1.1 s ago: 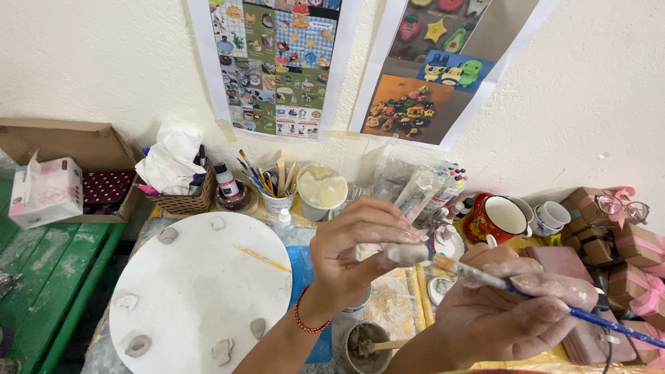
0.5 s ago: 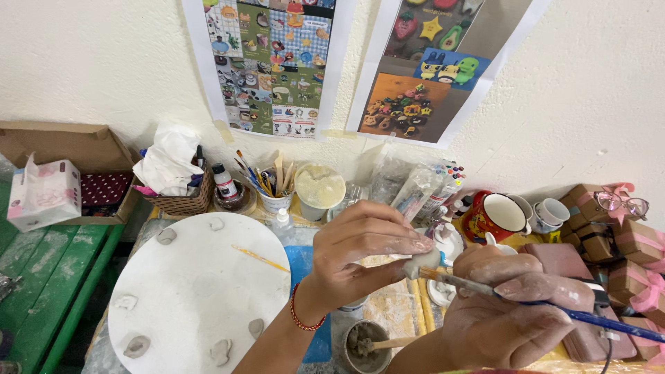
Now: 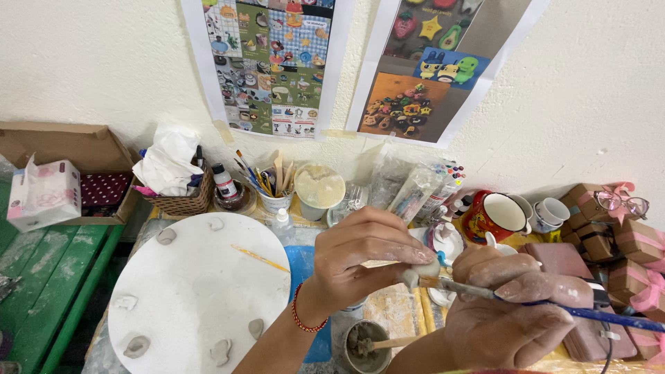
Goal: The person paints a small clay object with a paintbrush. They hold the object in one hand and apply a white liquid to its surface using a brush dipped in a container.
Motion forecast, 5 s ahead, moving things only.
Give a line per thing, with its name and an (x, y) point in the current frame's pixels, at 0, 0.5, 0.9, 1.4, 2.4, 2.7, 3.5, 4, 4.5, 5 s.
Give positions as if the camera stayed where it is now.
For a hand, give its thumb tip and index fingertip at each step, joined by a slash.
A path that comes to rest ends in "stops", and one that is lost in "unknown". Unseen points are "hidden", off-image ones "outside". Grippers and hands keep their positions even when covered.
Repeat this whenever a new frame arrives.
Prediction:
small gray clay figure: (421, 272) (411, 286) (398, 280) (390, 268) (411, 242) (414, 237) (417, 244) (399, 239) (399, 246) (400, 253)
blue-handled paintbrush: (545, 304) (549, 288) (544, 258) (539, 274) (492, 300) (491, 290) (488, 290) (516, 292) (511, 307) (518, 309)
left hand: (420, 278)/(418, 255) (413, 293)/(414, 266) (398, 288)/(401, 263) (404, 275)/(390, 254) (413, 264)/(402, 238) (412, 261)/(399, 233) (397, 253)/(418, 221) (388, 247)/(405, 219) (391, 261)/(410, 233) (390, 265)/(412, 237)
right hand: (574, 318)/(523, 288) (571, 297)/(523, 274) (539, 268)/(492, 257) (523, 264)/(513, 260) (402, 258)/(467, 279) (403, 251)/(460, 272) (400, 251)/(473, 267) (455, 314)/(496, 251) (496, 291)/(516, 284) (497, 282)/(512, 278)

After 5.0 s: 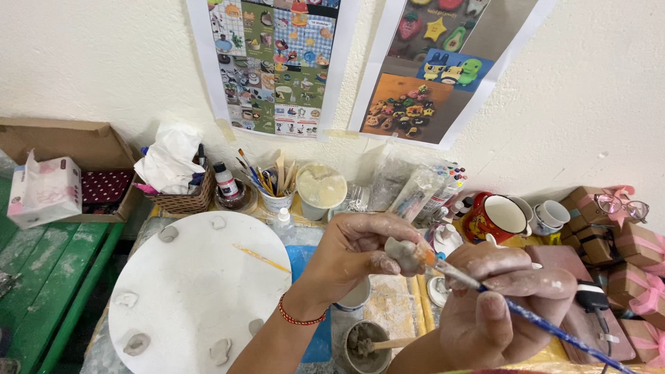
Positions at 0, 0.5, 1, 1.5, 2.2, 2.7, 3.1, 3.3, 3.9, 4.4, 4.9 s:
small gray clay figure: (404, 255) (396, 257) (402, 252) (402, 254) (402, 254) (394, 247) (391, 241) (389, 231) stops
blue-handled paintbrush: (522, 312) (484, 320) (496, 326) (490, 325) (483, 322) (467, 313) (467, 313) (461, 303) (458, 309) (453, 300) (462, 310)
left hand: (395, 267)/(416, 239) (396, 278)/(408, 245) (390, 265)/(405, 228) (393, 263)/(404, 241) (386, 262)/(400, 239) (382, 256)/(401, 198) (377, 247)/(399, 197) (372, 238)/(398, 204) (373, 233)/(395, 204) (379, 245)/(398, 213) (378, 240)/(395, 217)
right hand: (501, 285)/(516, 281) (476, 302)/(497, 303) (512, 314)/(530, 321) (511, 311)/(520, 307) (514, 316)/(511, 314) (486, 313)/(496, 310) (480, 322)/(488, 296) (476, 292)/(488, 304) (472, 288)/(482, 295) (459, 301)/(489, 299) (488, 287)/(489, 300)

